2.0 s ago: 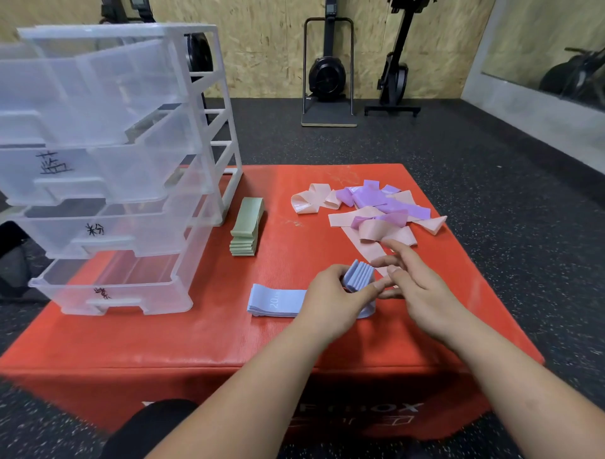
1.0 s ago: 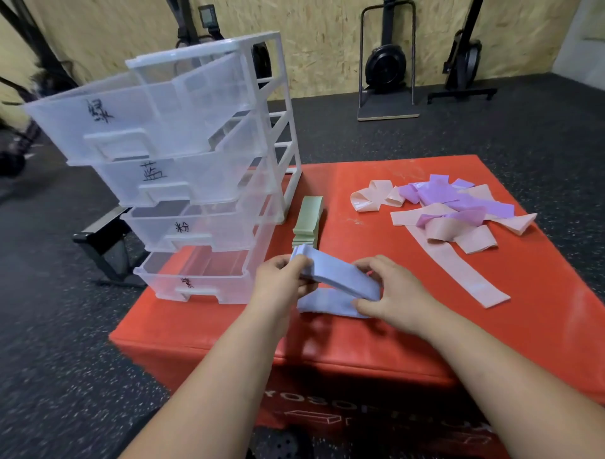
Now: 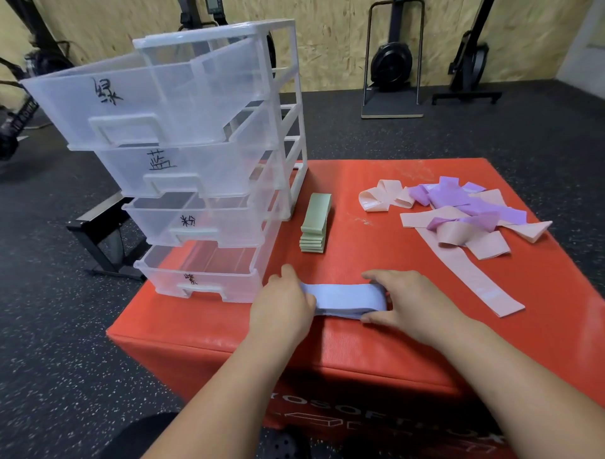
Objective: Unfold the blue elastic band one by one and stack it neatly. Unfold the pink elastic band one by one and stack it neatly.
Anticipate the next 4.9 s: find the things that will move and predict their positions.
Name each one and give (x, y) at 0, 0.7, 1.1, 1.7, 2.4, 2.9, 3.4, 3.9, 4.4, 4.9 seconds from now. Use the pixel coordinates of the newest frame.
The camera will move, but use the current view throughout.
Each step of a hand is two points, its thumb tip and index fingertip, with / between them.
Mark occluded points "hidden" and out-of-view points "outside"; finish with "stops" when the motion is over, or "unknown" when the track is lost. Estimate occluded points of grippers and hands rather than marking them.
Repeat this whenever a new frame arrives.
stack of blue elastic bands: (338, 299) (352, 302) (357, 303) (352, 278) (355, 238) (354, 236) stops
pink elastic band: (386, 196) (386, 196) (386, 196) (386, 196) (386, 196) (386, 196) (386, 196) (389, 200) (419, 247) (439, 291)
left hand: (300, 291)/(290, 281) (341, 317)/(343, 282) (341, 316)/(344, 283) (352, 275)/(346, 266) (347, 246)/(344, 220) (353, 251)/(349, 252) (360, 256)/(359, 251) (368, 254)/(366, 243) (392, 285)/(394, 266) (413, 337)/(416, 313)
right hand: (359, 318)/(361, 267) (364, 322)/(358, 280) (365, 287)/(379, 267) (362, 258)/(346, 223) (358, 214)/(350, 192) (355, 214)/(352, 207) (390, 231)/(395, 219) (387, 225)/(391, 214) (458, 282)/(460, 259) (486, 335)/(507, 330)

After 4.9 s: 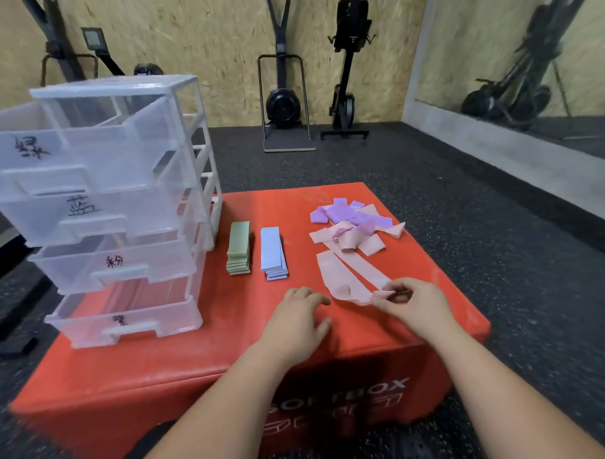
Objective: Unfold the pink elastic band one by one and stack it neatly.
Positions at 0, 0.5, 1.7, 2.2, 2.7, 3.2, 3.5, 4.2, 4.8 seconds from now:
pink elastic band: (342, 282) (349, 291) (346, 297) (337, 312) (328, 313) stops
pink elastic band: (359, 264) (359, 264) (359, 264) (359, 264) (359, 264) (359, 264) (363, 262) (348, 273) (353, 258)
left hand: (329, 318)/(329, 300) (336, 284)/(329, 255) (302, 305)/(300, 312) (279, 315)/(281, 307) (268, 311)/(258, 300) (298, 294)/(291, 287) (313, 295)/(307, 288) (346, 262)/(348, 258) (316, 279)/(306, 279)
right hand: (373, 303)/(384, 296) (373, 285)/(359, 262) (404, 268)/(405, 257) (391, 294)/(389, 284) (383, 306)/(387, 296) (384, 285)/(399, 285) (391, 267)/(395, 263) (358, 254)/(358, 238) (399, 235)/(401, 223)

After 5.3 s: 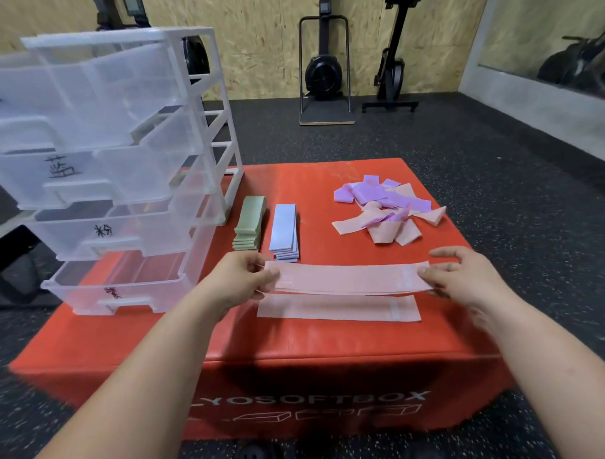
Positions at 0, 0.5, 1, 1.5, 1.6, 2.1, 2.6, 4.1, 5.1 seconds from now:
pink elastic band: (346, 279) (335, 305) (338, 307) (341, 310) stops
pink elastic band: (392, 231) (392, 231) (392, 231) (392, 231) (392, 231) (392, 231) (386, 230) (342, 241) (341, 283)
purple elastic band: (395, 216) (395, 216) (395, 216) (395, 216) (395, 216) (395, 216) (391, 218) (395, 231) (395, 231)
left hand: (277, 272)/(275, 272) (263, 292)/(264, 281) (270, 316)/(281, 288) (279, 319)/(282, 292) (287, 307)/(287, 284) (335, 283)/(339, 268) (339, 268)/(341, 258) (304, 222)/(308, 221) (260, 267)/(259, 263)
right hand: (419, 275)/(429, 258) (409, 304)/(404, 285) (417, 325)/(401, 298) (416, 324)/(402, 301) (408, 312)/(398, 290) (387, 255)/(398, 242) (408, 216)/(409, 211) (370, 264)/(373, 254) (419, 280)/(416, 263)

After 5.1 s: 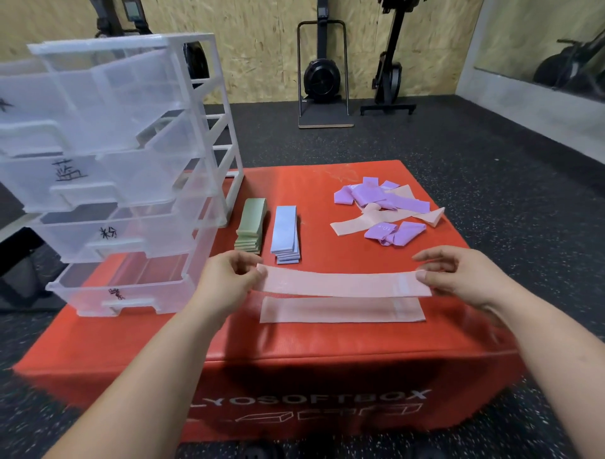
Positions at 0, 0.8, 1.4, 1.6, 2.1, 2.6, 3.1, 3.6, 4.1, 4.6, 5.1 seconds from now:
pink elastic band: (342, 283) (341, 307) stops
pink elastic band: (370, 220) (370, 220) (370, 220) (370, 220) (370, 220) (355, 219) (357, 242) (352, 239) (352, 214) (355, 231) (360, 233)
purple elastic band: (394, 234) (394, 234) (394, 234) (394, 234) (394, 234) (373, 246) (368, 260) (382, 255) (391, 259) (399, 258) (412, 253)
left hand: (262, 268)/(261, 264) (270, 312)/(282, 280) (286, 310)/(287, 283) (308, 293)/(308, 270) (323, 284)/(327, 270) (315, 267)/(318, 256) (340, 249)/(336, 225) (323, 225)/(326, 225) (298, 210)/(302, 209) (303, 225)/(303, 230) (287, 223)/(288, 225)
right hand: (418, 279)/(415, 263) (417, 322)/(403, 284) (405, 313)/(395, 287) (377, 279)/(375, 258) (327, 247)/(336, 230) (355, 212)/(361, 206) (364, 234)/(363, 223) (385, 254)/(378, 246) (405, 219)/(394, 207) (415, 232)/(414, 227) (412, 229)/(416, 223)

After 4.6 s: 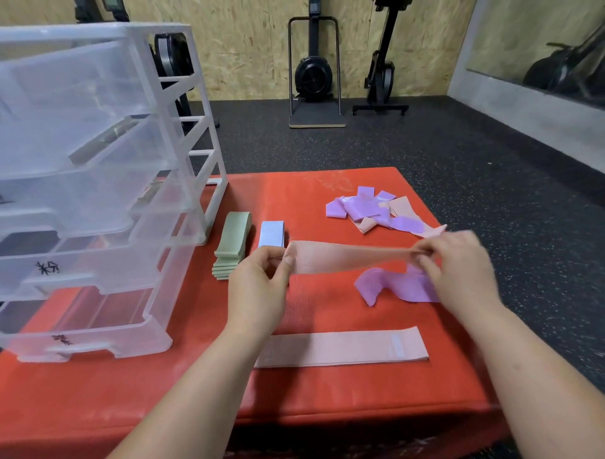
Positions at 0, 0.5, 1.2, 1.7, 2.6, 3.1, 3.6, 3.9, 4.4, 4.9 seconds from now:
pink elastic band: (350, 256) (355, 260) (336, 312) (330, 342) (333, 344) (334, 349) stops
pink elastic band: (430, 231) (430, 231) (430, 231) (430, 231) (430, 231) (430, 231) (425, 225) (404, 211) (380, 282) (369, 276)
purple elastic band: (399, 286) (413, 282) stops
left hand: (289, 253)/(290, 259) (271, 250)/(273, 252) (244, 313)/(242, 318) (244, 340)/(237, 335) (273, 363)/(276, 316) (350, 312)/(351, 284) (351, 298)/(350, 279) (349, 291)/(349, 275) (342, 296)/(341, 293) (319, 288)/(326, 276)
right hand: (418, 258)/(416, 252) (415, 257)/(420, 251) (418, 310)/(427, 307) (398, 340)/(404, 322) (401, 359)/(393, 328) (416, 257)/(428, 246) (420, 235)/(427, 227) (422, 217)/(423, 208) (367, 320)/(350, 303) (380, 283)/(380, 277)

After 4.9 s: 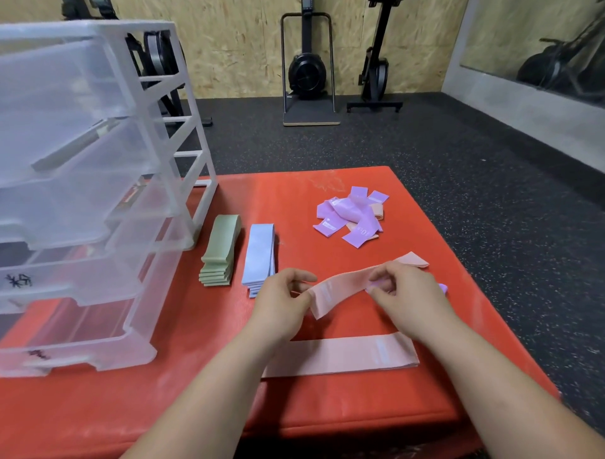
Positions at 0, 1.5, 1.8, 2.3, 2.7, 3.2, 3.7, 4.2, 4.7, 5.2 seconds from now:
pink elastic band: (359, 280) (357, 274) (369, 281) (333, 334) (324, 350) (325, 352) (327, 355) stops
pink elastic band: (375, 212) (375, 212) (375, 212) (375, 212) (375, 212) (375, 212) (375, 212) (375, 212) (362, 201) (375, 202)
left hand: (308, 294)/(316, 281) (329, 291)/(330, 286) (306, 300)/(303, 296) (242, 337)/(245, 320) (232, 348)/(244, 328) (247, 379)/(259, 326) (267, 372)/(266, 323) (328, 317)/(330, 286) (331, 302)/(333, 277) (317, 308)/(319, 285)
right hand: (370, 288)/(370, 281) (393, 269)/(392, 245) (438, 261)/(445, 238) (422, 322)/(422, 302) (401, 338)/(399, 322) (399, 380)/(385, 332) (392, 365)/(383, 331) (376, 268)/(378, 253) (370, 235)/(367, 227) (408, 162)/(401, 146)

